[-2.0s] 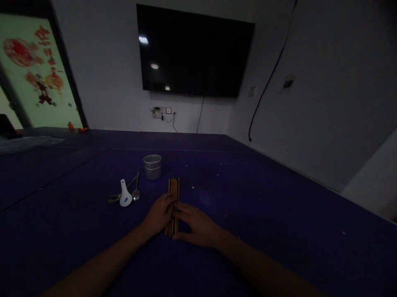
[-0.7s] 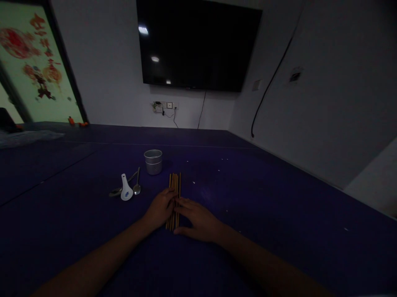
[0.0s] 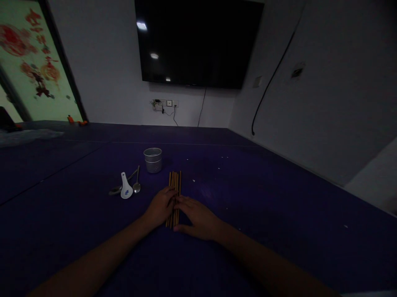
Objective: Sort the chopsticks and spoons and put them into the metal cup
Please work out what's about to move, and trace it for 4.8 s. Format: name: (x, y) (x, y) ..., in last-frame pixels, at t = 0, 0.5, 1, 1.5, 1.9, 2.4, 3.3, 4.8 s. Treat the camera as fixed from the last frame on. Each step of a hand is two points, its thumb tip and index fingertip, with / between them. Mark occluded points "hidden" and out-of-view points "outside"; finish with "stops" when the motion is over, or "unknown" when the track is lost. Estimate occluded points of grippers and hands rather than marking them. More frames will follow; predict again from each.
white ceramic soup spoon: (126, 187) (126, 187) (126, 187) (126, 187) (126, 187) (126, 187) (124, 174) (186, 198)
left hand: (173, 199)/(181, 194) (172, 197)/(179, 192) (172, 196)/(178, 191) (173, 196)/(177, 191) (173, 197)/(177, 191) (154, 180)/(154, 181) (129, 176)/(122, 181) (180, 204)/(180, 202)
right hand: (173, 235)/(170, 208) (173, 235)/(170, 206) (173, 234)/(171, 204) (174, 233)/(171, 203) (173, 232)/(170, 204) (174, 224)/(172, 203) (176, 218)/(172, 204) (188, 197)/(184, 202)

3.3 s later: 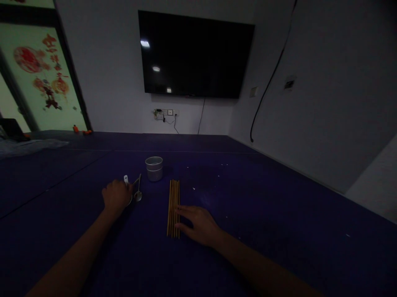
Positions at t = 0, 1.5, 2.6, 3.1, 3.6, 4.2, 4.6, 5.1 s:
white ceramic soup spoon: (127, 182) (186, 206) (188, 210) (188, 210) stops
left hand: (130, 184)/(124, 190) (180, 212)/(180, 210) stops
right hand: (176, 226)/(173, 212) (188, 205)/(184, 210) (191, 207)/(191, 213) (191, 207)/(191, 215) (189, 209)/(188, 214) stops

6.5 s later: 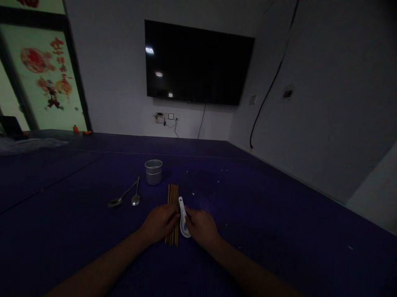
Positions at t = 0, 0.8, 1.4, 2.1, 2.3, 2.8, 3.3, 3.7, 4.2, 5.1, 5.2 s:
white ceramic soup spoon: (183, 219) (183, 219) (184, 220) (184, 220) (184, 220) (184, 220) (184, 220) (185, 219) (181, 218) (176, 214) (176, 215)
metal spoon: (136, 194) (137, 186) (135, 186) (155, 169) (193, 202) (205, 203) (194, 212) (192, 212) (189, 213) (190, 201) (190, 201)
left hand: (178, 216)/(180, 219) (144, 194)/(137, 191) (138, 194)/(136, 193) (146, 194)/(150, 186) (171, 222)/(179, 219) (187, 231)/(188, 212) (184, 224)/(186, 211) (184, 226)/(184, 213) (177, 223)/(180, 212) (173, 217)/(179, 210) (172, 218)/(178, 210)
right hand: (186, 218)/(181, 211) (185, 216)/(183, 204) (185, 215)/(184, 204) (187, 210)/(184, 199) (189, 211)/(183, 202) (205, 195)/(200, 209) (192, 204)/(193, 215) (189, 206)/(192, 215) (190, 206)/(193, 214) (178, 219)/(170, 217) (180, 215)/(174, 209)

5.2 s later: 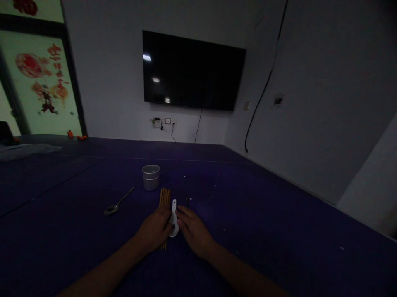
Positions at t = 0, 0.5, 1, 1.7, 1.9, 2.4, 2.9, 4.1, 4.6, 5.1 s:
metal spoon: (187, 205) (185, 208) (183, 215) (184, 220) stops
long metal spoon: (118, 204) (118, 204) (118, 204) (123, 199) (123, 195) (178, 211) (205, 205) (192, 213) (192, 216) (192, 217)
left hand: (170, 224)/(176, 216) (169, 226)/(177, 217) (171, 221)/(173, 220) (121, 201)/(121, 202) (120, 197)/(121, 197) (168, 219)/(175, 212) (174, 220)/(178, 213) (171, 211)/(173, 211) (151, 186)/(150, 173) (147, 184)/(149, 184)
right hand: (178, 220)/(172, 214) (188, 221)/(180, 211) (184, 214)/(178, 206) (183, 217)/(176, 211) (183, 217)/(175, 212) (180, 221)/(176, 211) (205, 200)/(198, 208) (190, 206)/(191, 214) (192, 203)/(190, 210) (193, 203)/(190, 206)

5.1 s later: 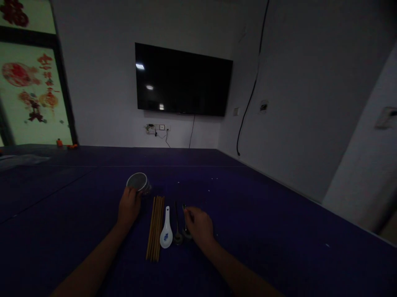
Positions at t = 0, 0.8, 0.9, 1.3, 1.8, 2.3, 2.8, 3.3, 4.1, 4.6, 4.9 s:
long metal spoon: (185, 224) (184, 214) stops
metal cup: (139, 184) (202, 194) (208, 193) (202, 199) stops
left hand: (140, 192)/(142, 192) (160, 220)/(162, 211) (156, 212)/(156, 212) (151, 211)/(149, 220) (153, 212)/(150, 223) (154, 214)/(151, 225) (154, 217)/(152, 225) (154, 218)/(152, 224) (153, 219)/(150, 226) stops
right hand: (187, 210)/(184, 213) (194, 204)/(209, 190) (198, 202)/(213, 190) (196, 208)/(207, 195) unknown

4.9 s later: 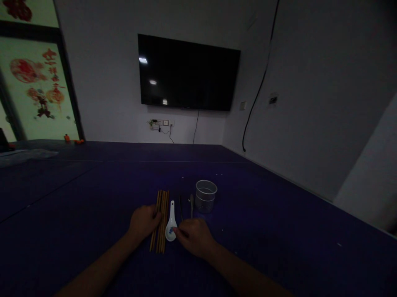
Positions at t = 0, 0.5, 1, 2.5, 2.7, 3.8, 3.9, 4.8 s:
metal spoon: (182, 211) (182, 211) (182, 211) (184, 211) (187, 211) (187, 212) (188, 210) (184, 224)
bunch of wooden chopsticks: (157, 220) (157, 220) (157, 220) (157, 220) (156, 221) (152, 221) (151, 221) (147, 221)
left hand: (159, 213)/(155, 220) (160, 212)/(156, 219) (160, 212)/(156, 219) (159, 212)/(156, 218) (159, 212)/(156, 218) (157, 213)/(151, 217) (157, 214)/(150, 217) (152, 216)/(148, 219)
right hand: (174, 229)/(181, 238) (176, 229)/(180, 237) (175, 229)/(181, 238) (174, 234)/(175, 237) (173, 235)/(174, 237) (175, 231)/(174, 232) (178, 225)/(176, 226) (187, 215)/(186, 218)

